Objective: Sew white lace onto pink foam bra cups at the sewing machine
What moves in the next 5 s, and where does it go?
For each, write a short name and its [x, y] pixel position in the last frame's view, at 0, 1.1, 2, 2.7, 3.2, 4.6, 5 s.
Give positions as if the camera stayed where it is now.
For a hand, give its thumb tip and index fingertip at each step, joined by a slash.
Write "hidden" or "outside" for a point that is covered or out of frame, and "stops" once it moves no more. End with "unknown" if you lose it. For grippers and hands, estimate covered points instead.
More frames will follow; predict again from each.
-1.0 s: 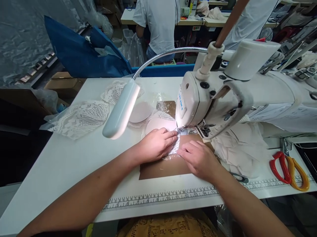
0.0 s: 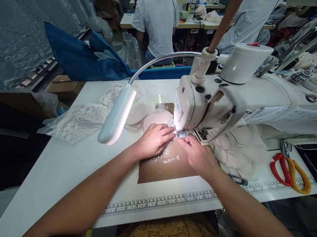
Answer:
pink foam bra cup with white lace: [158, 122] [150, 141] [150, 135] [153, 125] [143, 127] [161, 188] [164, 189]
black thread snips: [238, 180] [238, 180] [238, 180] [238, 180] [224, 181] [182, 171] [185, 188]
left hand: [170, 140]/[177, 137] [177, 158]/[180, 148] [169, 149]/[176, 144] [164, 137]/[170, 130] [156, 133]/[160, 131] [161, 171]/[163, 170] [154, 171]/[154, 182]
right hand: [191, 148]/[177, 138] [190, 157]/[185, 160] [189, 154]/[181, 151] [186, 147]/[177, 139] [228, 181]/[218, 170] [175, 168]/[175, 169] [184, 176]/[179, 180]

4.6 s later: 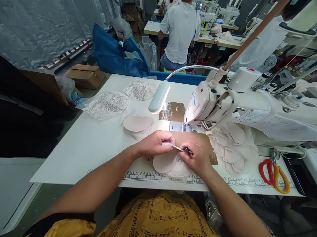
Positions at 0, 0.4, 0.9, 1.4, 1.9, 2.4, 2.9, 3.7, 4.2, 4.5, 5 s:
pink foam bra cup with white lace: [169, 162] [172, 163] [171, 161] [174, 160] [173, 164] [172, 167] [172, 169] [187, 161] [187, 159] [184, 160] [182, 160]
black thread snips: [188, 151] [188, 163] [188, 164] [193, 148] [193, 154] [187, 148] [185, 150] [205, 151] [199, 143] [197, 142] [196, 143]
left hand: [171, 148]/[173, 149] [166, 148]/[166, 154] [167, 149]/[164, 155] [172, 145]/[173, 133] [179, 149]/[178, 149] [180, 149]/[178, 151] [175, 152]/[176, 148] [155, 131]/[155, 125] [180, 143]/[173, 148] [184, 142]/[184, 144] [185, 138]/[182, 137]
right hand: [181, 151]/[180, 151] [187, 157]/[183, 160] [189, 157]/[184, 161] [185, 149]/[184, 143] [190, 143]/[183, 139] [181, 149]/[177, 146] [176, 151]/[175, 149] [197, 150]/[197, 148] [193, 141]/[193, 144] [187, 142]/[188, 146] [186, 143]/[188, 147]

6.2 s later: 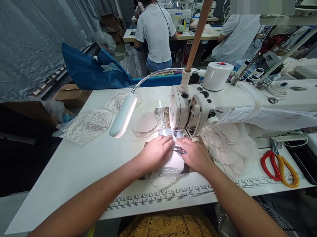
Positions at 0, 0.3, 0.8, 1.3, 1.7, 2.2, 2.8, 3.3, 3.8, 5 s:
pink foam bra cup with white lace: [167, 167] [165, 164] [163, 163] [161, 162] [160, 158] [163, 156] [181, 173] [184, 177] [182, 183] [182, 183]
pink foam bra cup with white lace: [148, 124] [148, 124] [148, 124] [148, 124] [148, 124] [148, 124] [151, 137] [156, 155] [158, 162] [158, 168]
black thread snips: [180, 150] [180, 150] [180, 153] [179, 153] [178, 152] [182, 152] [184, 175] [184, 155] [171, 148] [166, 151]
left hand: [173, 149]/[176, 143] [171, 148]/[176, 140] [172, 152]/[177, 145] [169, 149]/[175, 142] [167, 145]/[173, 139] [165, 151]/[169, 141] [150, 133]/[152, 127] [155, 156]/[159, 145] [149, 154]/[148, 151] [157, 156]/[160, 156]
right hand: [181, 150]/[175, 144] [182, 149]/[176, 143] [183, 150]/[176, 145] [183, 151]/[176, 145] [184, 151]/[175, 143] [184, 152]/[173, 145] [190, 173]/[187, 179] [172, 161]/[171, 157] [161, 151]/[162, 154] [159, 154]/[159, 153]

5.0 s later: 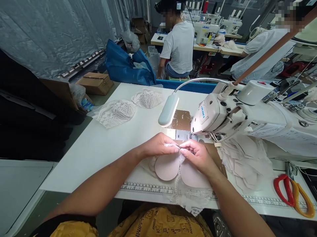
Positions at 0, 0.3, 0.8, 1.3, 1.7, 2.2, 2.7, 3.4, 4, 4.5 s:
pink foam bra cup with white lace: [194, 179] [194, 179] [194, 179] [194, 179] [194, 179] [195, 185] [170, 168] [137, 127] [139, 97] [147, 100]
pink foam bra cup with white lace: [166, 165] [166, 169] [166, 171] [169, 164] [168, 165] [167, 166] [146, 152] [112, 103] [119, 111] [118, 114]
black thread snips: [187, 149] [186, 151] [184, 151] [190, 152] [194, 153] [200, 155] [188, 154] [149, 117] [147, 101] hidden
left hand: [179, 151]/[180, 153] [180, 155]/[177, 157] [179, 158]/[179, 157] [171, 153]/[173, 148] [178, 154]/[177, 156] [176, 159]/[174, 157] [134, 147]/[137, 146] [97, 104]/[98, 101] [111, 109]/[112, 104] [188, 175]/[202, 168]
right hand: [181, 150]/[179, 149] [180, 153]/[178, 150] [179, 153]/[178, 149] [181, 152]/[183, 154] [183, 152]/[180, 149] [191, 159]/[192, 155] [180, 154]/[181, 158] [143, 123]/[147, 119] [148, 101]/[143, 98] unknown

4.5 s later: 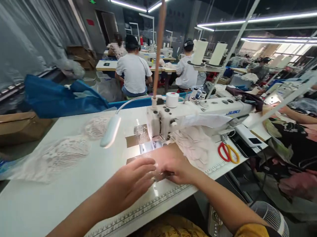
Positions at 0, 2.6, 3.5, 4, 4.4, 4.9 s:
pink foam bra cup with white lace: hidden [159, 190] outside [150, 193] [145, 177] [142, 201]
left hand: [148, 182]/[158, 170] outside/[130, 192] [154, 223]/[152, 178] [148, 196]/[150, 190] [155, 194]/[156, 177] [143, 207]/[142, 180]

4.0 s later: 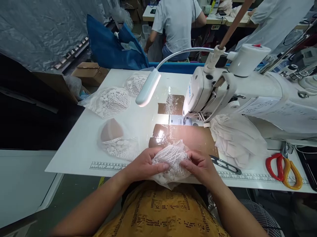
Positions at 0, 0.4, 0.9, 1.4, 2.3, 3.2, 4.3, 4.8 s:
pink foam bra cup with white lace: [170, 164] [170, 148] [157, 173] [158, 170] [162, 141] [175, 132] [169, 118] [130, 137]
left hand: [168, 165]/[170, 160] [175, 166]/[179, 151] [162, 172]/[166, 149] [169, 157]/[170, 157] [154, 125]/[149, 133] [183, 133]/[185, 131] [179, 126]/[183, 118] [124, 128]/[123, 123]
right hand: [184, 161]/[184, 166] [179, 151]/[181, 157] [170, 164]/[172, 166] [172, 156]/[176, 161] [191, 145]/[189, 144] [190, 135]/[184, 133] [192, 135]/[182, 128] [190, 137]/[183, 130]

